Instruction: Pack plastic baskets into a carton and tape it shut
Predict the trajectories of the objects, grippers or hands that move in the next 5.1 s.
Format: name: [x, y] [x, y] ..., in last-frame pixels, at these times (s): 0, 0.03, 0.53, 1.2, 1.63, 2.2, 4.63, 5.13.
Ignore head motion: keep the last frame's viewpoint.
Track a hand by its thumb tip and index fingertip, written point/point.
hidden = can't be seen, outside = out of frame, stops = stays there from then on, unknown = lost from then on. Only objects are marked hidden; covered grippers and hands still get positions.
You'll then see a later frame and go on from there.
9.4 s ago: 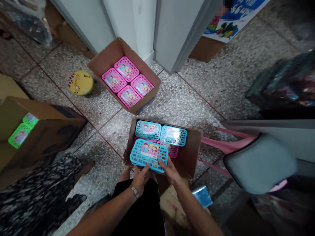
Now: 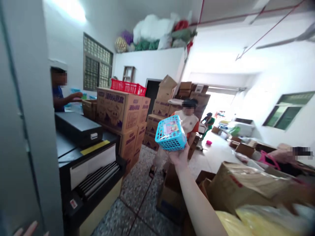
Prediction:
blue plastic basket with lid: [171, 133] [175, 129] outside hidden hidden hidden hidden hidden

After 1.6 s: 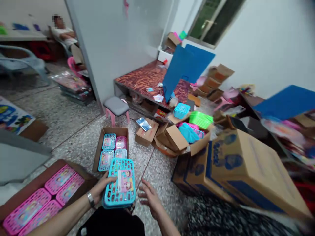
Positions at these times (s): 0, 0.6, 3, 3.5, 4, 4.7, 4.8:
brown cardboard carton: [111, 151] [111, 151] [111, 151] [111, 151] [111, 151] [116, 145] [116, 145]
blue plastic basket with lid: [120, 184] [120, 151] [121, 141] [122, 141] [121, 141] [115, 138] [115, 138]
right hand: [141, 182]/[140, 178] [123, 142]/[117, 141] [125, 140]/[125, 146] [127, 143]/[126, 148] [126, 144]/[125, 149] [122, 130]/[124, 129] [123, 130]/[124, 129]

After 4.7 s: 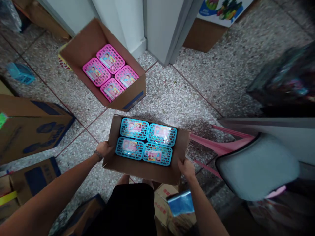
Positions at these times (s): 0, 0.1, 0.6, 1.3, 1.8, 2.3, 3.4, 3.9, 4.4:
brown cardboard carton: [146, 149] [146, 149] [152, 140] [152, 142] [148, 142] [144, 142] [147, 143] [148, 144] [154, 139]
left hand: [112, 146]/[109, 148] [113, 144]/[110, 146] [128, 120]/[125, 118] [141, 129]/[135, 114] [152, 143]/[143, 122] [154, 145]/[143, 126] [154, 147]/[145, 130] [153, 148]/[147, 134] [139, 142]/[129, 126]
right hand: [179, 159]/[181, 161] [179, 160]/[180, 162] [174, 169]/[178, 167] [170, 167]/[178, 162] [156, 156]/[162, 145] [158, 156]/[160, 145] [167, 117]/[161, 114] [152, 130]/[155, 122] [152, 131]/[156, 122]

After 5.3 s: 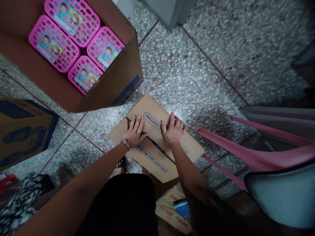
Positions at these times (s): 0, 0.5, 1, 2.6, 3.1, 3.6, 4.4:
brown cardboard carton: [157, 139] [156, 141] [157, 145] [148, 137] [149, 136] [148, 136] [157, 145]
left hand: [146, 133]/[143, 120] [148, 133]/[151, 123] [153, 137]/[156, 122] [159, 140]/[162, 125] [158, 139]/[162, 124] stops
right hand: [163, 121]/[174, 112] [164, 120]/[173, 112] [163, 112]/[169, 107] [215, 140]/[203, 136] [207, 148]/[199, 150] [209, 169]/[194, 164] [171, 115]/[172, 115]

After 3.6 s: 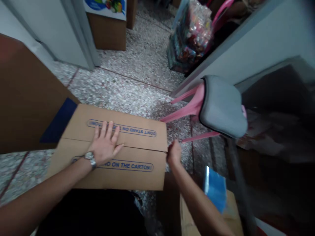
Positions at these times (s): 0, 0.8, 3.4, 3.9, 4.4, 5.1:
brown cardboard carton: [111, 148] [128, 154] hidden hidden [130, 151] [128, 150]
right hand: [181, 137]/[171, 145] [121, 115]/[125, 117] unknown

